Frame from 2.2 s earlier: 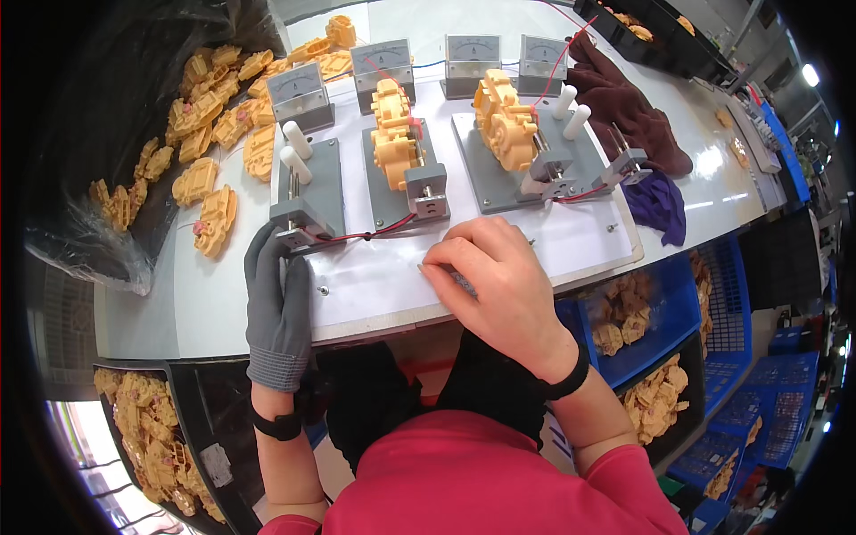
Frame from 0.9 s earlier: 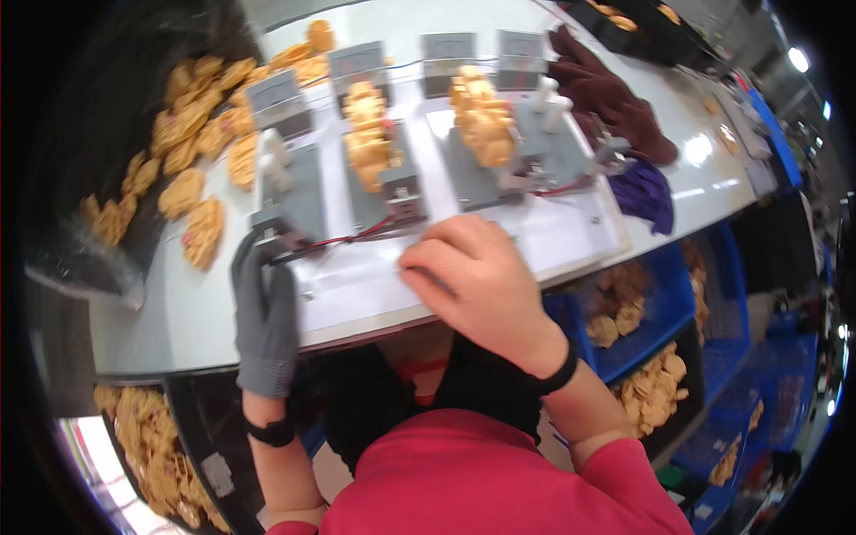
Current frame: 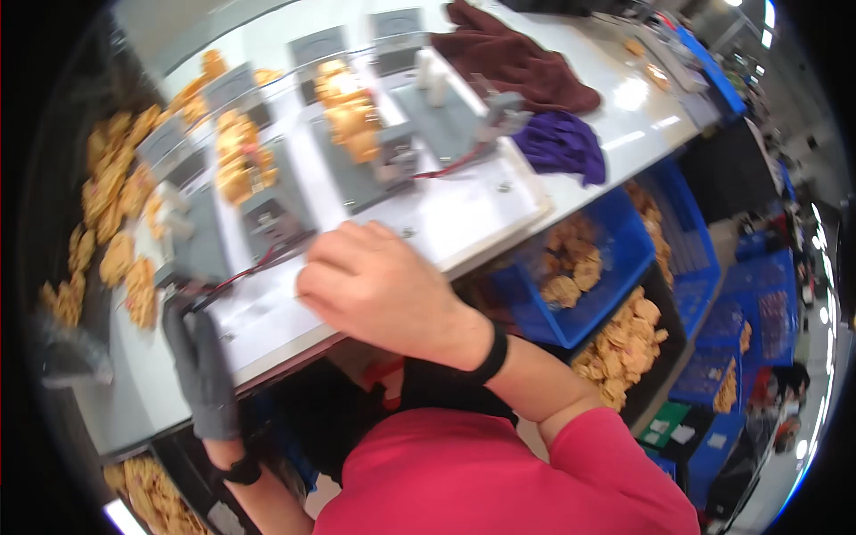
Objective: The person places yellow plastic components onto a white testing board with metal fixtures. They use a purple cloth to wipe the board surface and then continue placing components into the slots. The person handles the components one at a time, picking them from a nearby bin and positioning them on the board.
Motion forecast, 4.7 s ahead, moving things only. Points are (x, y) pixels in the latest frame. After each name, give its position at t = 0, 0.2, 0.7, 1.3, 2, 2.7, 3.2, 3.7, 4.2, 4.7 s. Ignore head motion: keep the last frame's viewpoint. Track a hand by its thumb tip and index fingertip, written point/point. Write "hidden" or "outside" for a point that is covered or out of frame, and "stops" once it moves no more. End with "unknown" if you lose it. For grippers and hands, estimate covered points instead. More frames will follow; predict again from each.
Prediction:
yellow plastic gearbox component: (241, 158) (241, 158) (241, 158) (209, 101) (575, 273) hidden hidden hidden hidden hidden
yellow plastic gearbox component: (140, 292) (140, 292) (140, 292) (140, 292) (140, 292) (138, 290) (119, 296) (130, 257) (139, 243) (149, 229)
left hand: (198, 319)/(187, 299) (210, 315)/(199, 294) (173, 185)/(169, 125) (205, 82)/(225, 13) unknown
right hand: (317, 292)/(323, 289) (320, 292)/(321, 285) (292, 272)/(289, 205) (287, 285)/(301, 193) (576, 274)/(586, 268) (348, 310)/(325, 281) (355, 277)/(337, 240) (203, 337)/(182, 277) (210, 345)/(193, 305) (210, 349)/(193, 307)

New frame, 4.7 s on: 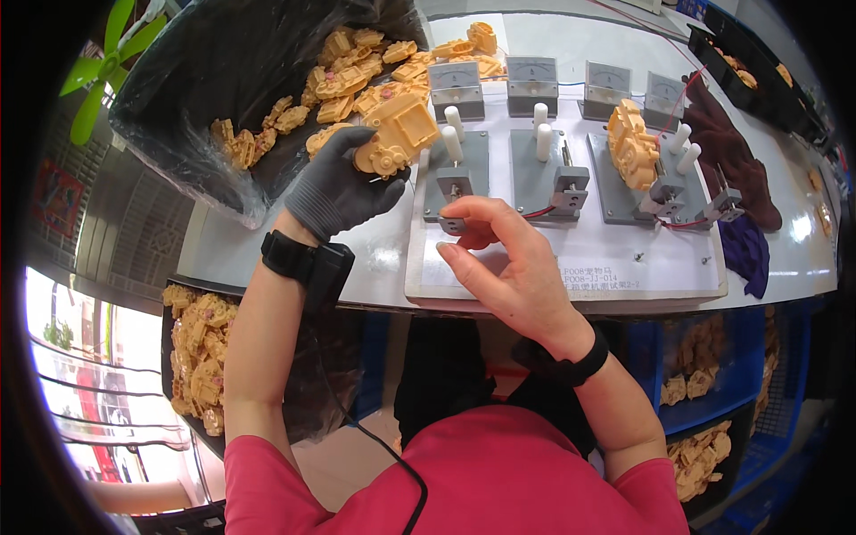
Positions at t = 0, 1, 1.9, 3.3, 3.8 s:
yellow plastic gearbox component: (397, 134) (455, 153) (443, 138) stops
left hand: (368, 131)/(399, 137) (442, 183)/(494, 124) (409, 254)/(405, 209) (385, 249)/(391, 214) (381, 256)/(385, 222)
right hand: (447, 254)/(451, 213) (445, 257)/(445, 215) (645, 268)/(649, 255) (634, 260)/(638, 257) (631, 260)/(636, 252)

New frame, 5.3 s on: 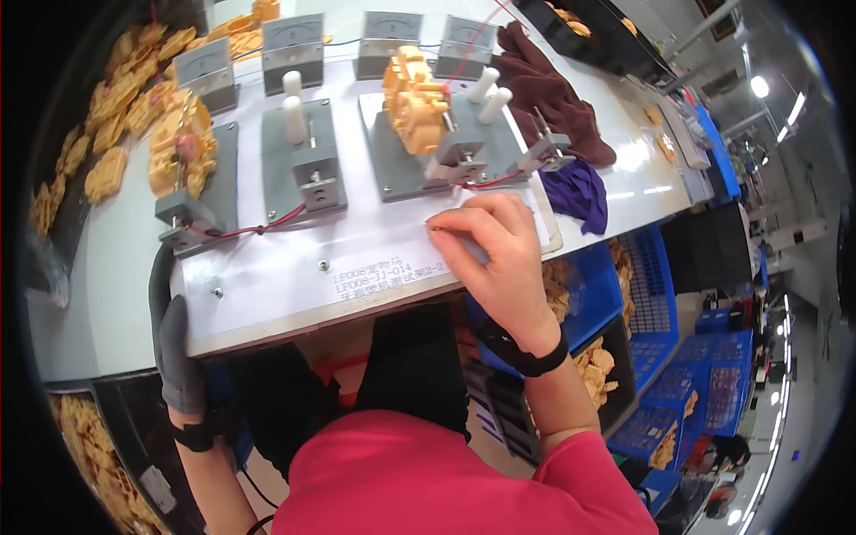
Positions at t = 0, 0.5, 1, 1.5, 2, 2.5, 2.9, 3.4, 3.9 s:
purple cloth: (576, 193) (576, 193) (576, 193) (576, 193) (576, 193) (558, 191) (550, 113) (569, 197) (591, 150)
brown towel: (551, 99) (551, 99) (551, 99) (551, 99) (551, 99) (551, 99) (540, 84) (555, 101) (555, 101)
left hand: (175, 304)/(171, 246) (180, 306)/(174, 246) (179, 306)/(174, 247) (178, 305)/(173, 246) (156, 308)/(160, 256) (183, 322)/(163, 280) (154, 308)/(154, 256) (148, 306)/(150, 262) (147, 305)/(149, 257)
right hand: (441, 236)/(444, 228) (442, 235)/(444, 222) (442, 236)/(444, 224) (442, 239)/(447, 228) (521, 210)/(526, 202) (561, 212)/(562, 206) (548, 112)/(552, 117) (605, 163)/(600, 148) (575, 179)/(570, 160)

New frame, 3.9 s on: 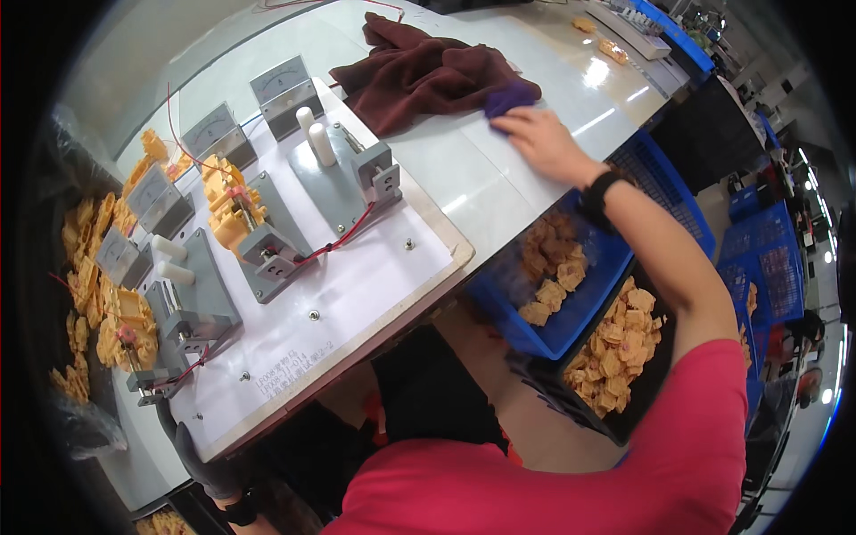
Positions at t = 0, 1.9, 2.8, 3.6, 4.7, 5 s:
purple cloth: (508, 100) (515, 304) (300, 399) (551, 219) (512, 173) (512, 173)
left hand: (176, 430)/(164, 393) (176, 441)/(151, 411) (296, 462)/(289, 408) (365, 518)/(381, 458) (205, 452)/(178, 427) (214, 448)/(180, 438)
right hand: (506, 140)/(493, 121) (527, 281)/(510, 261) (398, 466)/(196, 410) (552, 193)/(546, 150) (341, 325)/(336, 312) (348, 322)/(334, 307)

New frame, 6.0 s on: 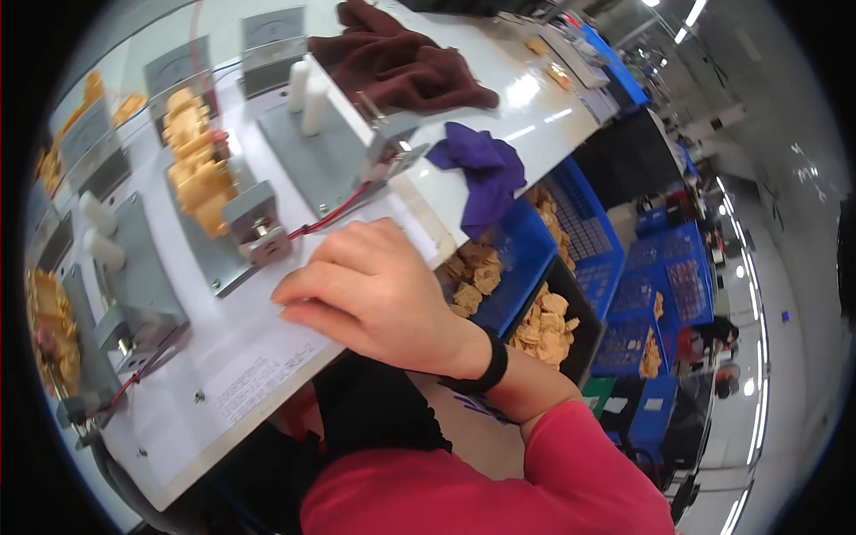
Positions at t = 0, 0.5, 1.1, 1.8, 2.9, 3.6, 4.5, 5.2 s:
left hand: (125, 480)/(95, 438) (124, 465)/(93, 417) (124, 463)/(109, 433) unknown
right hand: (295, 311)/(296, 297) (298, 315)/(300, 304) (321, 304)/(310, 291) (322, 308)/(318, 298) unknown

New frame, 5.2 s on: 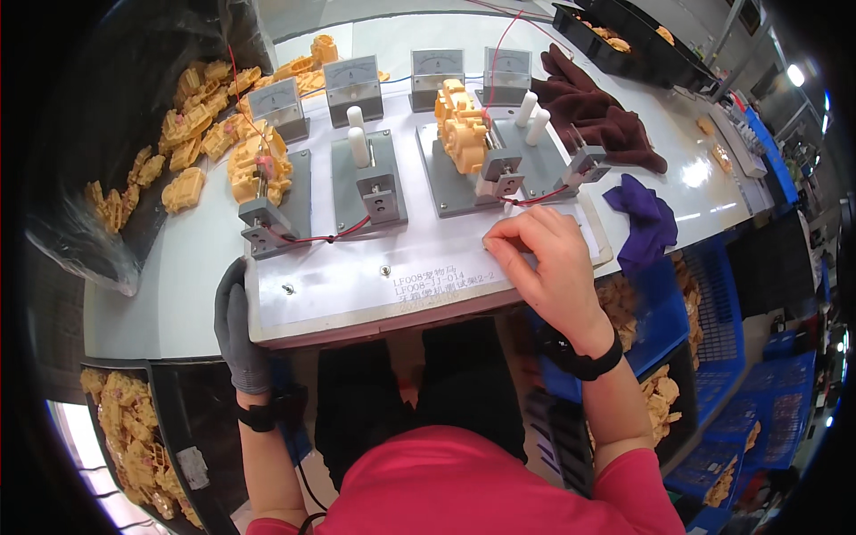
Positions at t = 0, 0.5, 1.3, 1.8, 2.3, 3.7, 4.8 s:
yellow plastic gearbox component: (460, 126) (460, 126) (465, 150) outside (118, 408) hidden hidden
yellow plastic gearbox component: (239, 171) (239, 171) (239, 171) (239, 171) (239, 171) (239, 171) (137, 217)
left hand: (232, 290)/(243, 262) (237, 291)/(244, 262) (439, 151)/(492, 115) (252, 118)/(287, 54) (131, 419)/(115, 398) (268, 306)/(261, 261) (101, 223)/(140, 213)
right hand: (496, 244)/(503, 242) (495, 243)/(503, 243) (486, 217)/(497, 180) (507, 206)/(510, 169) (521, 210)/(530, 162) (312, 285)/(312, 277) (432, 224)/(444, 185)

